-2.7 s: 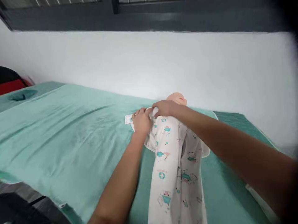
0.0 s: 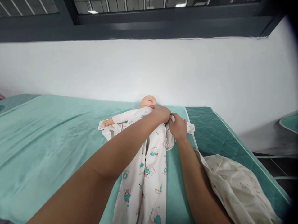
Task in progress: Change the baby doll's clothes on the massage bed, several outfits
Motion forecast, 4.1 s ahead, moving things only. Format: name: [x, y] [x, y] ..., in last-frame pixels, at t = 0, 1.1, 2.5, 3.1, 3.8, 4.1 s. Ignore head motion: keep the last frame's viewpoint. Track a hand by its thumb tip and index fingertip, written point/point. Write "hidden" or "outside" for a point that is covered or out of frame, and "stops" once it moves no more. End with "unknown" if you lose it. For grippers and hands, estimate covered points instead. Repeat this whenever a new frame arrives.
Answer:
white baby pants with teal print: [145, 171] [145, 171] [145, 171] [142, 165] [143, 172] [143, 174]
white baby shirt: [171, 134] [169, 134] [167, 142] stops
left hand: [163, 121]/[166, 118] [159, 115]/[164, 112] [136, 119]/[137, 113] [133, 123]/[136, 124] [140, 125]/[135, 133] [135, 129]/[130, 138]
right hand: [171, 119]/[170, 114] [182, 120]/[180, 116] [149, 121]/[149, 114] [148, 124]/[146, 119] [148, 127]/[153, 128] [149, 128]/[156, 131]

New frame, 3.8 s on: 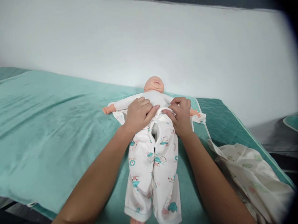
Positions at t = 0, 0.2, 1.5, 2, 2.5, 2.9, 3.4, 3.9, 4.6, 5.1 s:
white baby pants with teal print: [154, 157] [153, 158] [152, 155] [154, 153] [152, 155] [152, 154] [151, 152] [152, 146] [151, 146] [152, 148]
left hand: [157, 106]/[149, 115] [151, 110]/[143, 120] [148, 106]/[140, 117] [149, 110]/[142, 121] [143, 119]/[135, 132] [136, 119]/[135, 127] [137, 133]/[137, 124] [138, 128]/[137, 120] [137, 129]/[137, 124] [132, 134]/[131, 133]
right hand: [163, 109]/[167, 112] [165, 111]/[170, 116] [170, 127]/[171, 125] [165, 126]/[171, 122] [164, 128]/[171, 131] [167, 134]/[169, 127] [163, 136]/[171, 131] [167, 128]/[170, 132] [162, 129]/[167, 128] [167, 130]/[172, 132]

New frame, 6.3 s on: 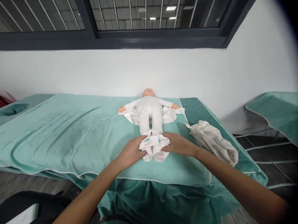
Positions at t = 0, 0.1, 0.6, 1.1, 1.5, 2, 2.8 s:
white baby pants with teal print: [154, 146] [154, 150] [166, 168] hidden hidden [149, 152] [139, 120]
left hand: [147, 150]/[149, 139] [143, 155]/[147, 147] [126, 151]/[137, 133] unknown
right hand: [162, 149]/[163, 142] [166, 156]/[167, 147] unknown

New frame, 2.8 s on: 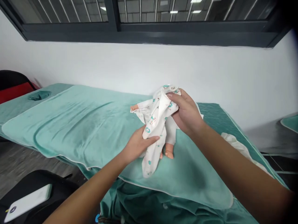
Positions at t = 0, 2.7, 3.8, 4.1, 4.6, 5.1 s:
baby doll: [167, 124] [164, 114] [118, 102] stops
white baby pants with teal print: [157, 124] [128, 129] [128, 129] [129, 130] [148, 129] [147, 127]
white baby shirt: [144, 114] [144, 114] [144, 114] [152, 113] [164, 119] [168, 116]
left hand: [156, 135]/[153, 126] [161, 108]/[159, 110] [108, 100]/[106, 101] [132, 122]/[132, 120] [145, 129]/[146, 120] [144, 130]/[147, 124]
right hand: [169, 94]/[168, 95] [165, 94]/[169, 95] [135, 93]/[140, 90] [164, 109]/[167, 110] [170, 111]/[169, 106] [171, 108]/[170, 108]

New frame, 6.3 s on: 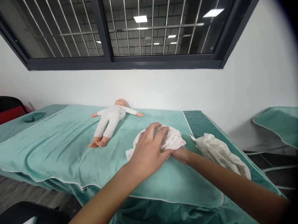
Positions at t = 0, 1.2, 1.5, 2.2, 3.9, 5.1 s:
white baby pants with teal print: [151, 140] hidden hidden outside hidden hidden
white baby shirt: [171, 138] hidden hidden outside hidden hidden
cream long-sleeved baby shirt: [217, 154] [217, 154] [217, 154] hidden [168, 140] [179, 148]
bundle of cream patterned baby clothes: [224, 158] [224, 158] [224, 158] hidden hidden [195, 104]

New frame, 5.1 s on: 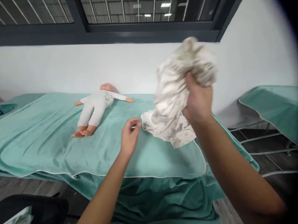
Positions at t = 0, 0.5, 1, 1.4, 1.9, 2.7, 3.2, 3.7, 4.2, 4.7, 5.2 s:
cream long-sleeved baby shirt: [168, 131] [176, 129] [158, 117] [146, 114] [145, 122] [152, 125] [168, 123] [161, 130] [154, 121] [152, 121] [152, 118]
bundle of cream patterned baby clothes: [184, 75] [237, 116] [226, 135] stops
left hand: [141, 123]/[139, 119] [157, 116]/[156, 112] [136, 93]/[137, 93] [119, 86]/[119, 86] unknown
right hand: [185, 78]/[184, 69] [238, 106]/[259, 94] [190, 126]/[192, 115] [159, 139]/[159, 134] [130, 142]/[130, 134] [151, 100]/[152, 100] [213, 44]/[191, 45] [197, 107]/[188, 107] [162, 106]/[160, 104] [157, 112]/[158, 108] [155, 109]/[158, 103]

